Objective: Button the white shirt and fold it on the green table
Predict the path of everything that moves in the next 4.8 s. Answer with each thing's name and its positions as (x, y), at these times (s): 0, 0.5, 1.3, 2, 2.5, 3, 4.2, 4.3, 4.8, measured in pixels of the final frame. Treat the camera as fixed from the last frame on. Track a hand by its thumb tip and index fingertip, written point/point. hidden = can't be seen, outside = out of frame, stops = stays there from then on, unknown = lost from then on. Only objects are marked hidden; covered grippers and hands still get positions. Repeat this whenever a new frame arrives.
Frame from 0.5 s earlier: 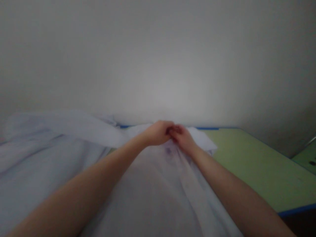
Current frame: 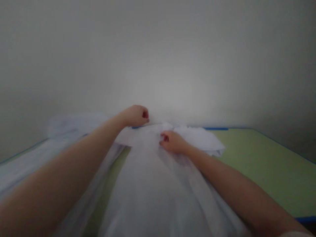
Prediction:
white long-sleeved shirt: (165, 181) (157, 184) (144, 184) (166, 177) (171, 175) stops
left hand: (148, 121)/(146, 120) (55, 128)/(48, 130) (42, 104)/(72, 119) (164, 116)/(170, 102) (180, 132)/(181, 124) (179, 128)/(181, 126) (180, 129)/(179, 132) (179, 131)/(180, 131) (176, 131)/(180, 129)
right hand: (160, 144)/(160, 137) (85, 132)/(89, 125) (66, 110)/(67, 111) (173, 102)/(169, 106) (188, 124)/(185, 124) (180, 131)/(177, 133) (184, 132)/(182, 129) (183, 134)/(180, 130) (182, 131)/(180, 129)

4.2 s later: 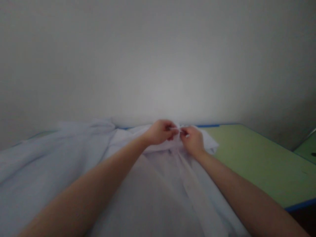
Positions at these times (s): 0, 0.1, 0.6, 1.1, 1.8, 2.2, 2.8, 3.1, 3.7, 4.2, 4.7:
right hand: (182, 134)/(179, 131) (180, 136)/(176, 132) (179, 133)/(177, 130) (177, 136)/(175, 133) (180, 134)/(178, 134) (181, 132)/(179, 131) (182, 134)/(180, 134) (180, 134)/(178, 132) (178, 136)/(176, 134) (177, 140)/(176, 139) (177, 139)/(174, 138)

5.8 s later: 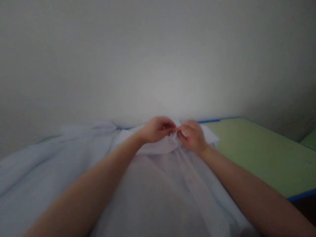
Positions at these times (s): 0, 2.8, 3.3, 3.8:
white long-sleeved shirt: (168, 182) hidden (165, 178) (167, 170)

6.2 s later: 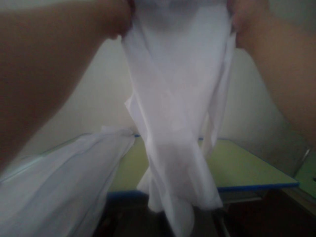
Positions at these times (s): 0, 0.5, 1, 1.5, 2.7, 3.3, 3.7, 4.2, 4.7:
white long-sleeved shirt: (175, 105) (163, 142) (157, 158) (161, 155) (149, 136) (143, 126) (145, 129) (145, 131) (146, 132)

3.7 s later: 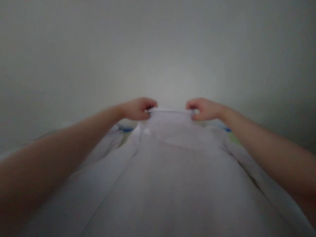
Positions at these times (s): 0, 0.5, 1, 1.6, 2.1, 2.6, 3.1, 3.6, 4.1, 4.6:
white long-sleeved shirt: (173, 179) (172, 180) (171, 180) (174, 181) (176, 182) (175, 184) (174, 185) (174, 187) (176, 189) (177, 191)
left hand: (147, 116)/(152, 116) (154, 112)/(157, 111) (152, 111)/(155, 108) (159, 120)/(160, 116) (158, 121)/(160, 121) (155, 120)/(157, 118) (160, 123)/(157, 119) (159, 129)/(159, 125) (160, 117)/(158, 119) (165, 129)/(161, 126)
right hand: (194, 118)/(190, 115) (191, 113)/(190, 114) (194, 114)/(193, 115) (193, 118)/(193, 118) (195, 119)/(194, 117) (194, 125)/(192, 123) (192, 125)/(184, 122) (193, 127)/(193, 123) (193, 120)/(193, 122) (187, 127)/(188, 130)

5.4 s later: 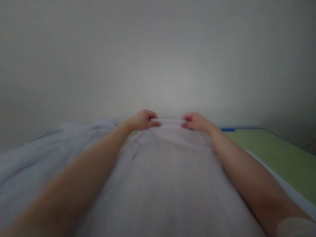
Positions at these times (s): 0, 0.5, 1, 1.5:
white long-sleeved shirt: (169, 181) (174, 176) (179, 179) (184, 185)
left hand: (160, 125)/(155, 124) (179, 125)/(174, 123) (181, 113)/(176, 117) (182, 117)/(177, 118)
right hand: (183, 127)/(183, 126) (184, 122)/(181, 119) (212, 142)/(206, 138) (245, 151)/(243, 150)

